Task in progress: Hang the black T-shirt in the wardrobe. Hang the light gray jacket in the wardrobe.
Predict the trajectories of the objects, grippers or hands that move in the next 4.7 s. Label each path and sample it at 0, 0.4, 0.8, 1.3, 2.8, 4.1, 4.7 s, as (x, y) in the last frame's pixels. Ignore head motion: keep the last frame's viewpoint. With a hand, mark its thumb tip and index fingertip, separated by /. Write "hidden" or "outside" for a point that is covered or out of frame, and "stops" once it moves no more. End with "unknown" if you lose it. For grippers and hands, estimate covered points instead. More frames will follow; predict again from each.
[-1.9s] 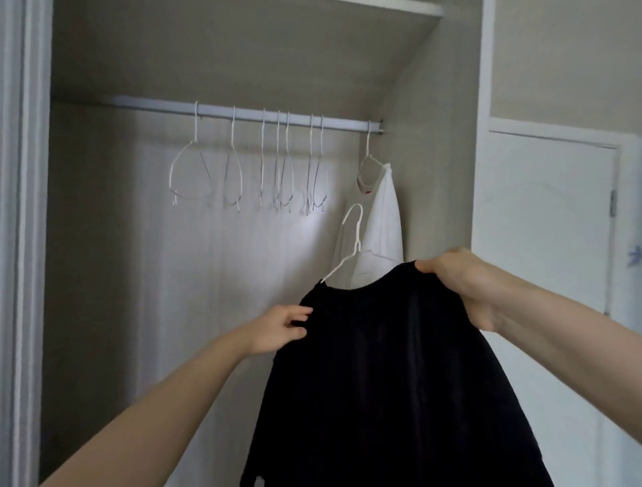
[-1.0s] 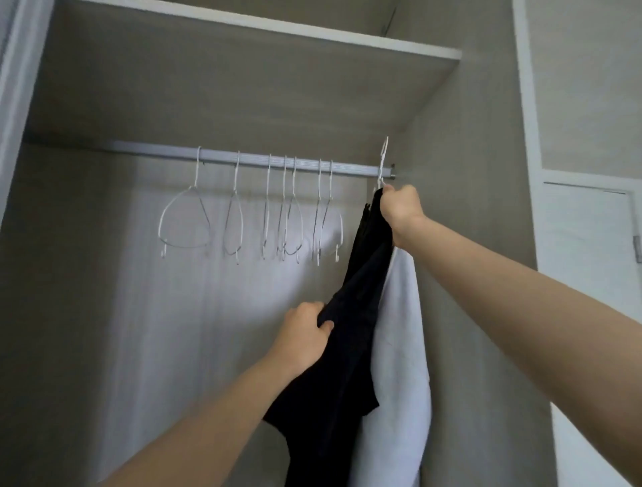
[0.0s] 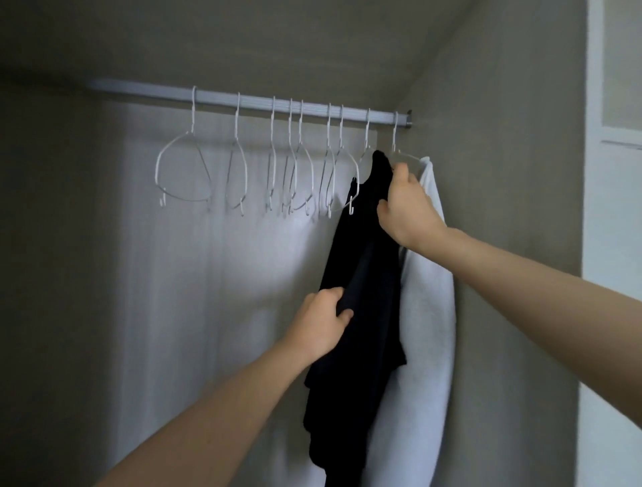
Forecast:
left hand: (349, 308)/(353, 309) (320, 382)/(318, 378) outside unknown
right hand: (390, 202)/(391, 178) (372, 329)/(371, 275) outside/(291, 439) unknown

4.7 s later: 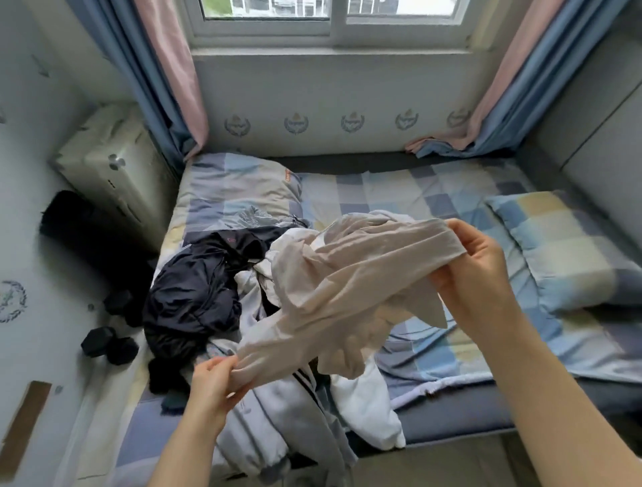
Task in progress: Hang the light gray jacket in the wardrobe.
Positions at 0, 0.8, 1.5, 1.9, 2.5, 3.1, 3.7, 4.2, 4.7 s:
light gray jacket: (346, 291) (451, 440) outside hidden hidden hidden hidden hidden hidden
left hand: (238, 362)/(235, 361) (394, 287)/(402, 282) unknown
right hand: (421, 233)/(419, 235) outside outside outside unknown

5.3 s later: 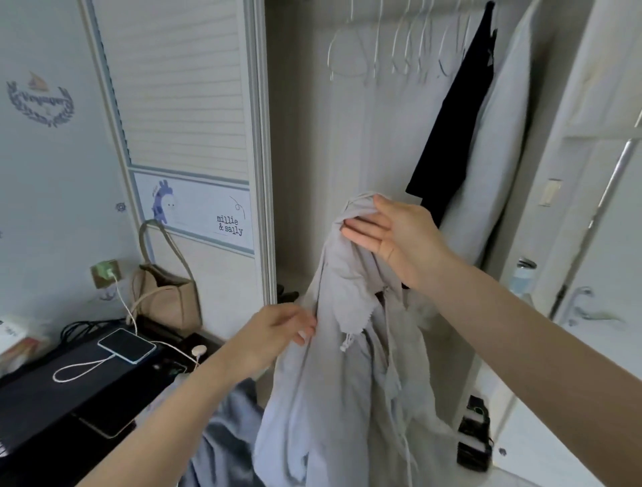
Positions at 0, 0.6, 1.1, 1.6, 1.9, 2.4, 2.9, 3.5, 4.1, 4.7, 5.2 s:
light gray jacket: (351, 362) (351, 296) (355, 279) (351, 266) (346, 260) (349, 262) (350, 254) (320, 220) (325, 178) (334, 161) (327, 180)
white wire hanger: (463, 35) (463, 35) (463, 35) (463, 35) (463, 35) (463, 35) (463, 35) (463, 35) (463, 31) (475, 31) (481, 30)
left hand: (312, 321)/(315, 331) (312, 229)/(310, 234) (364, 215)/(362, 213) (351, 250)/(344, 231) (337, 239)/(336, 253) (332, 268)/(323, 264) (309, 215)/(313, 215) (324, 148)/(326, 152) (329, 114)/(330, 125) (342, 127)/(334, 136) (341, 135)/(339, 144)
right hand: (370, 196)/(355, 204) (412, 215)/(427, 235) (363, 234)/(364, 242) (372, 205)/(372, 204) (373, 198)/(371, 201) (369, 198)/(364, 198) (406, 227)/(406, 220) (385, 202)/(384, 206) outside (471, 22)/(462, 36) (463, 24)/(465, 23)

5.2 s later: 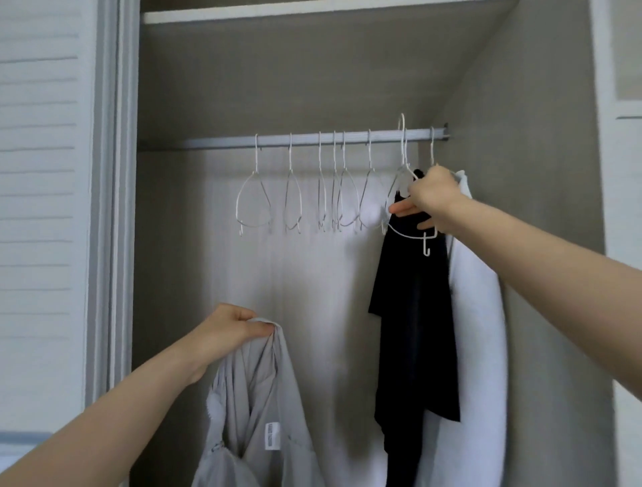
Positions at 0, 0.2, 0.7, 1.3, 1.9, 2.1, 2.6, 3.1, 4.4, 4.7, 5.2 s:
light gray jacket: (256, 417) (266, 478) outside outside outside outside outside outside outside (490, 436) (497, 369)
white wire hanger: (407, 196) (421, 250) (405, 424) (349, 461) (333, 423) (326, 398) (280, 399) (348, 436) (370, 317) (458, 267) (454, 179)
left hand: (275, 328)/(270, 340) (283, 354)/(278, 365) (263, 388)/(261, 400) (304, 362)/(316, 383) (281, 357)/(272, 390) (287, 349)/(282, 383) (231, 350)/(232, 373) (304, 428)/(287, 480) (301, 346)/(283, 373) (380, 312)/(379, 316) (468, 255)/(444, 233)
right hand: (416, 191)/(412, 191) (441, 247)/(432, 240) (502, 434)/(488, 453) (436, 471)/outside outside outside outside (371, 479)/outside (537, 378)/(483, 380) outside/(586, 306) (510, 186)/(479, 197)

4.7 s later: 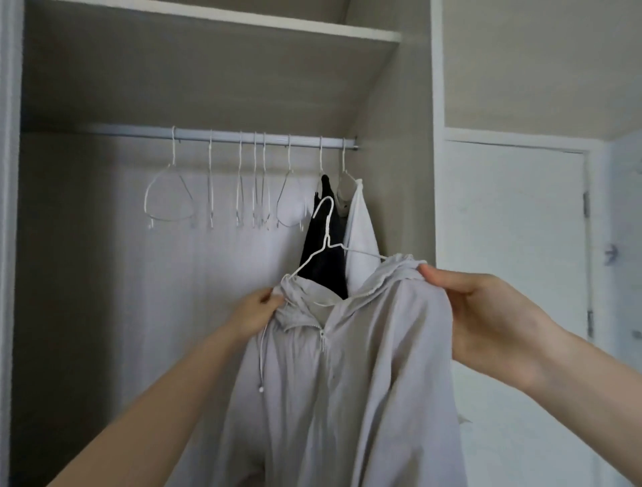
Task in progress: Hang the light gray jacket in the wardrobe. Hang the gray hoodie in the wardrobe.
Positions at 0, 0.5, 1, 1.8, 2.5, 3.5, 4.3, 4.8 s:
light gray jacket: (341, 382) (348, 332) (315, 299) (285, 303) (290, 355) hidden hidden hidden
white wire hanger: (327, 256) (318, 186) (317, 135) (299, 170) (297, 174) hidden hidden hidden
left hand: (282, 296)/(283, 300) (331, 246)/(327, 229) (309, 273)/(309, 243) (269, 304)/(276, 284) (206, 412)/(216, 386) unknown
right hand: (417, 272)/(385, 280) (368, 194)/(347, 201) (343, 151)/(333, 157) (308, 194)/(307, 197) (254, 367)/(254, 340) unknown

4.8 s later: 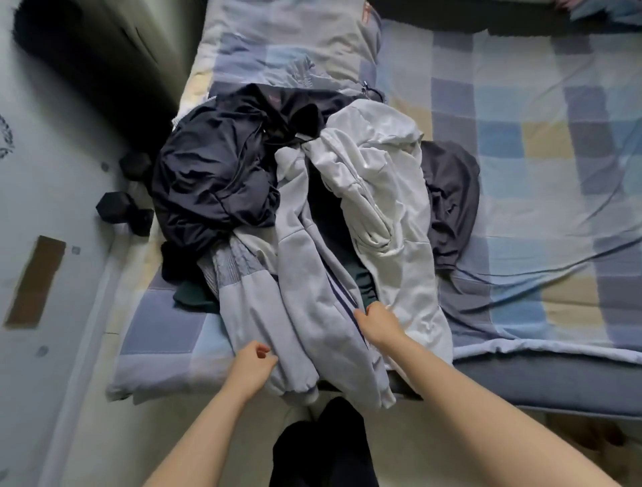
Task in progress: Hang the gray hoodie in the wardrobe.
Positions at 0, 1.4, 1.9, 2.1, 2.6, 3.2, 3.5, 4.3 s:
gray hoodie with dark stripes: (326, 296) outside outside outside outside outside hidden hidden

